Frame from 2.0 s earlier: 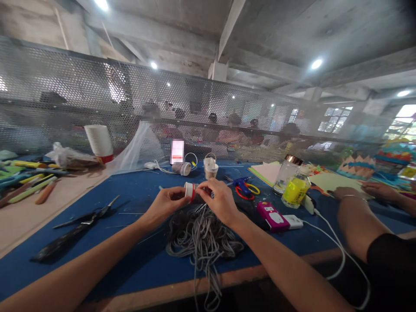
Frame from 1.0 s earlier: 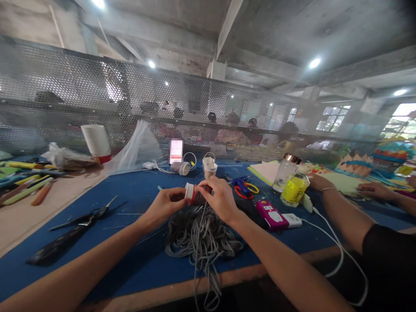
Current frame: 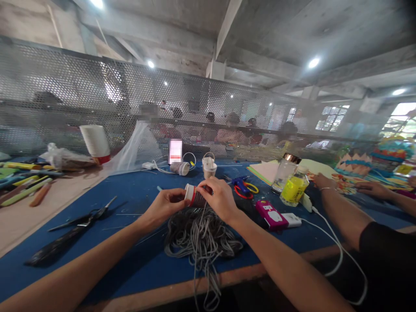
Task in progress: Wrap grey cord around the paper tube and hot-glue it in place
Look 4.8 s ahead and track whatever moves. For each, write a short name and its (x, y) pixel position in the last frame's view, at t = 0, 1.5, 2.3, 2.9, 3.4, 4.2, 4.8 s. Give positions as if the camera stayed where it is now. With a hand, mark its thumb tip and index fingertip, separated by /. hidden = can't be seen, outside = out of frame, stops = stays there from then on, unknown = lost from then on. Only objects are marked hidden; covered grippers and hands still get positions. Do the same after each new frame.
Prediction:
right hand: (198, 189)/(199, 189) (199, 189)/(200, 189) (198, 188)/(200, 190) (199, 189)/(200, 190) (199, 189)/(200, 190) (199, 190)/(200, 191) (206, 180)/(205, 181)

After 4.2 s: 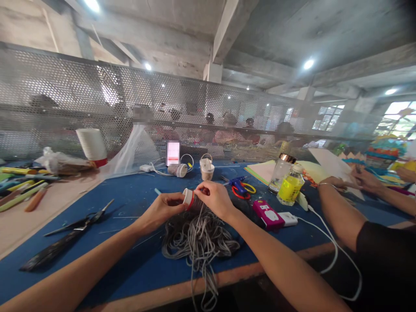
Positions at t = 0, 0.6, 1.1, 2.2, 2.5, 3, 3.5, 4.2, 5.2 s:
cord-wrapped paper tube with red stripe: (192, 199) (193, 195) (192, 190) (185, 183) (184, 183) (187, 192) (190, 196) (192, 199) (192, 201)
left hand: (191, 205)/(195, 204) (190, 201)/(193, 201) (188, 199)/(192, 196) (181, 190)/(184, 189) (182, 192)/(184, 191) (186, 200)/(192, 199) (189, 202)/(193, 204) (191, 204)/(193, 206) (191, 205)/(194, 208)
right hand: (196, 191)/(197, 193) (203, 182)/(202, 182) (201, 183)/(199, 184) (197, 187)/(201, 190) (188, 203)/(188, 203) (194, 192)/(193, 194) (196, 189)/(195, 192) (196, 191)/(196, 193) (197, 192)/(197, 195)

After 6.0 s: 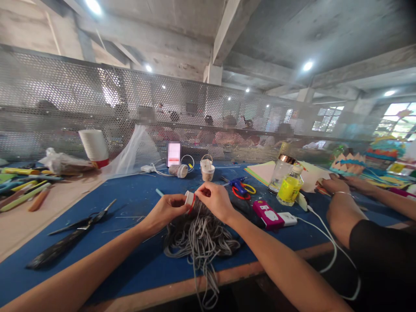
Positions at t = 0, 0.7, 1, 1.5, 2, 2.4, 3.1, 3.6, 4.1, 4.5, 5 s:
cord-wrapped paper tube with red stripe: (193, 201) (193, 201) (193, 201) (193, 200) (194, 198) (193, 195) (190, 193) (188, 192) (186, 188) (179, 183) (177, 180)
blue hot glue gun: (237, 185) (237, 185) (237, 185) (237, 185) (237, 185) (237, 185) (234, 183) (236, 182) (242, 162) (214, 170) (200, 184)
left hand: (192, 206)/(195, 208) (193, 206)/(195, 207) (192, 206)/(195, 208) (193, 206)/(194, 207) (191, 204)/(194, 205) (190, 201)/(193, 198) (185, 196)/(189, 192) (183, 195)/(188, 191) (181, 192)/(185, 187) (175, 186)/(178, 182) (176, 188)/(178, 179)
right hand: (197, 193)/(199, 195) (197, 193)/(198, 195) (198, 193)/(198, 195) (197, 192)/(197, 193) (201, 185)/(201, 191) (210, 180)/(209, 182) (236, 186)/(241, 181) (241, 184)/(244, 180) (237, 167)/(238, 167) (210, 179)/(206, 178) (197, 194)/(196, 194)

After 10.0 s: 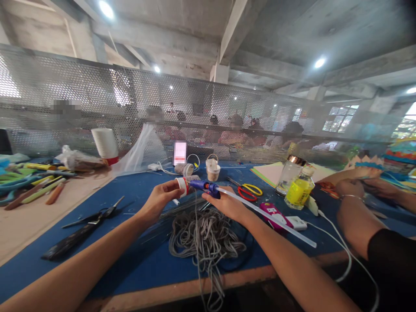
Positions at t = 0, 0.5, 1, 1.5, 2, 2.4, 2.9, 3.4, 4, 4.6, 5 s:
cord-wrapped paper tube with red stripe: (187, 185) (187, 184) (187, 186) (188, 187) (182, 182) (185, 183) (189, 184) (189, 182) (193, 188) (197, 194) (198, 197)
blue hot glue gun: (207, 187) (207, 188) (208, 185) (230, 170) (247, 170) (246, 177) (241, 184) stops
left hand: (185, 190)/(189, 184) (185, 189)/(189, 182) (184, 188)/(187, 183) (183, 187)/(185, 186) (176, 183)/(175, 181) (180, 185)/(181, 182) (184, 188)/(186, 183) (185, 187)/(187, 181) (191, 194)/(195, 187) (196, 201)/(200, 192) (198, 204)/(202, 195)
right hand: (204, 195)/(205, 193) (204, 195)/(205, 193) (204, 195)/(204, 197) (226, 174)/(225, 176) (246, 179)/(252, 171) (248, 187)/(249, 179) (248, 187)/(247, 185) (197, 199)/(196, 195) (203, 191)/(203, 193) stops

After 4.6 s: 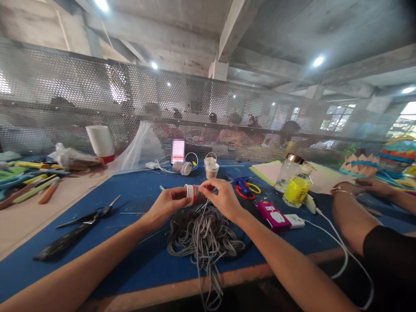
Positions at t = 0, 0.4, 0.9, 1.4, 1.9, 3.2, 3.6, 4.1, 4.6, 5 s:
left hand: (195, 200)/(198, 191) (196, 202)/(201, 194) (196, 203)/(202, 195) (195, 205)/(202, 197) (195, 206)/(201, 199) (196, 207)/(203, 202) stops

